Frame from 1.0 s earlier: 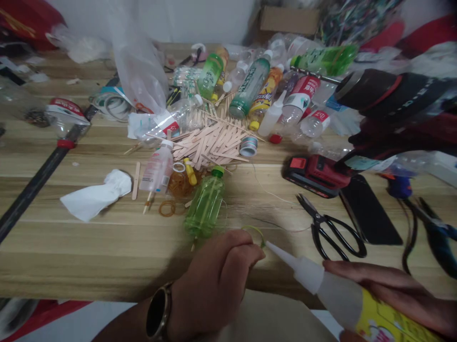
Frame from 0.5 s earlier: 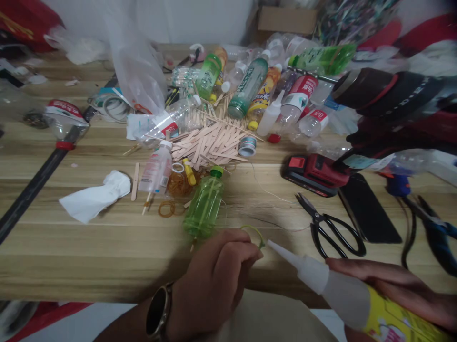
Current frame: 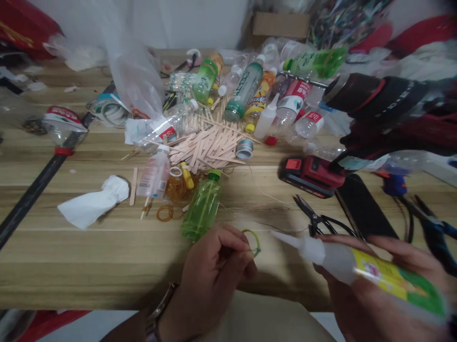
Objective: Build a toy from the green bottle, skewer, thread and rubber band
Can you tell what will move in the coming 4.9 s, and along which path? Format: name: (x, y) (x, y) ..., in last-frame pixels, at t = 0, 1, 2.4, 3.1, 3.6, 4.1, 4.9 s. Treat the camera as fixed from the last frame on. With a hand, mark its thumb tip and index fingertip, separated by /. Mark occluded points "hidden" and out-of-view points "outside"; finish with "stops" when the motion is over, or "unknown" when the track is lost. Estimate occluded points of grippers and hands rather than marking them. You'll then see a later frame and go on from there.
green plastic ring with thread: (250, 243) (235, 241) (264, 251) (264, 251) (261, 250) (261, 254) (320, 243)
left hand: (247, 249)/(243, 257) (224, 234)/(228, 243) (257, 239)/(245, 250) (246, 238)/(249, 247) (247, 238)/(248, 250) (250, 239)/(247, 249) (182, 221)/(181, 216)

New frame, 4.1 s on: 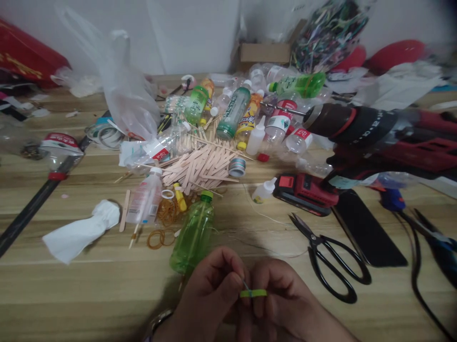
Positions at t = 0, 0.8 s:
green plastic ring with thread: (253, 293) (314, 279)
left hand: (239, 276)/(238, 285) (169, 253)/(169, 247)
right hand: (269, 312)/(259, 310) (335, 292)/(333, 327)

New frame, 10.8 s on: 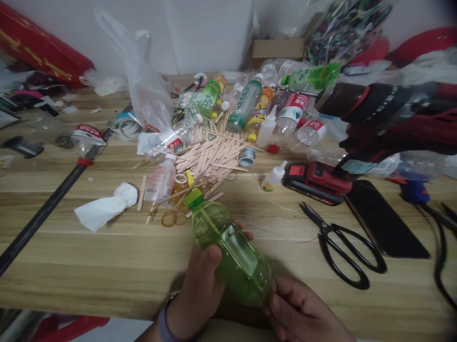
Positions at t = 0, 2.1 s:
right hand: (263, 290)/(267, 317) (256, 306)/(266, 309)

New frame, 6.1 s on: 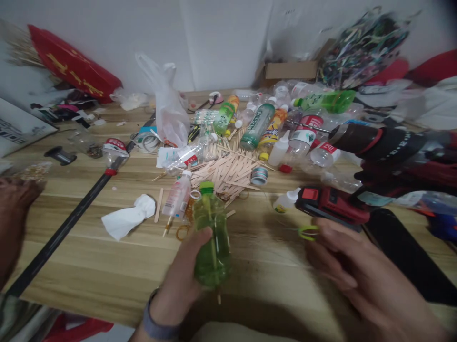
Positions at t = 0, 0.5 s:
green plastic ring with thread: (310, 233) (310, 244)
right hand: (315, 221)/(329, 258) (332, 237)/(335, 282)

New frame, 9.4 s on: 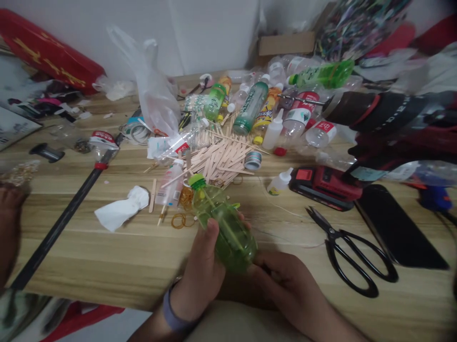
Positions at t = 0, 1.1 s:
left hand: (210, 214)/(236, 216) (211, 214)/(247, 219)

